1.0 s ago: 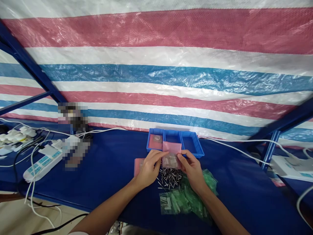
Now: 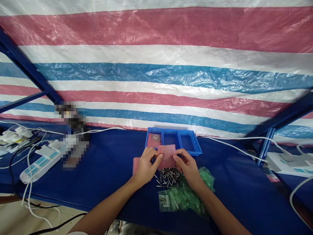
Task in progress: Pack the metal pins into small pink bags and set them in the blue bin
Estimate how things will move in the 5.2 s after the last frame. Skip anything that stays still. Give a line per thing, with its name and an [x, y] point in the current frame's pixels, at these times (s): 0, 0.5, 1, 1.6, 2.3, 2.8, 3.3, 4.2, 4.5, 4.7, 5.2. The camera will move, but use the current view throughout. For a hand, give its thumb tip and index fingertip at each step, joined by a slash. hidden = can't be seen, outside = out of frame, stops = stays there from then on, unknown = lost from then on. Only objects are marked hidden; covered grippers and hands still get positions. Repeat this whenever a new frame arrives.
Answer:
small pink bag of metal pins: [167, 156] [173, 159] [169, 149] [167, 153] [171, 160] [170, 153] [170, 154] [168, 157] [168, 156] stops
left hand: [162, 155]/[159, 161] [163, 158]/[167, 159] [161, 157]/[167, 151] [161, 154]/[163, 153] [162, 156]/[165, 152] [164, 157]/[164, 158] [165, 159]/[162, 162] [167, 160]/[170, 159] [165, 158]/[164, 162] [166, 158]/[162, 162] [163, 156]/[158, 146]
right hand: [174, 155]/[175, 156] [177, 152]/[176, 154] [180, 151]/[176, 150] [173, 156]/[173, 155] [178, 154]/[173, 155] [175, 155]/[175, 155] [172, 158]/[170, 155] [170, 160]/[168, 159] [170, 160]/[167, 157] [171, 158]/[168, 155] [174, 156]/[178, 155]

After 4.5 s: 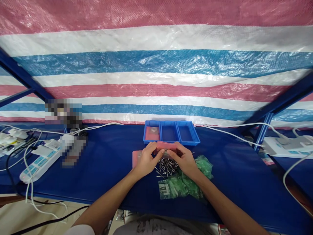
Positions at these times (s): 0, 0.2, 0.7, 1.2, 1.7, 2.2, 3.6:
small pink bag of metal pins: [166, 147] [167, 147] [166, 146] [166, 143] [166, 145] [166, 148] [152, 130]
left hand: [164, 150]/[163, 153] [164, 150]/[161, 154] [161, 148]/[156, 139] [158, 147]/[163, 141] [160, 147]/[161, 146] [155, 145]/[161, 140] [148, 137]/[151, 133]
right hand: [168, 151]/[166, 148] [169, 149]/[166, 146] [172, 146]/[176, 145] [175, 145]/[172, 142] [173, 146]/[171, 146] [173, 144]/[174, 143] [175, 143]/[172, 142]

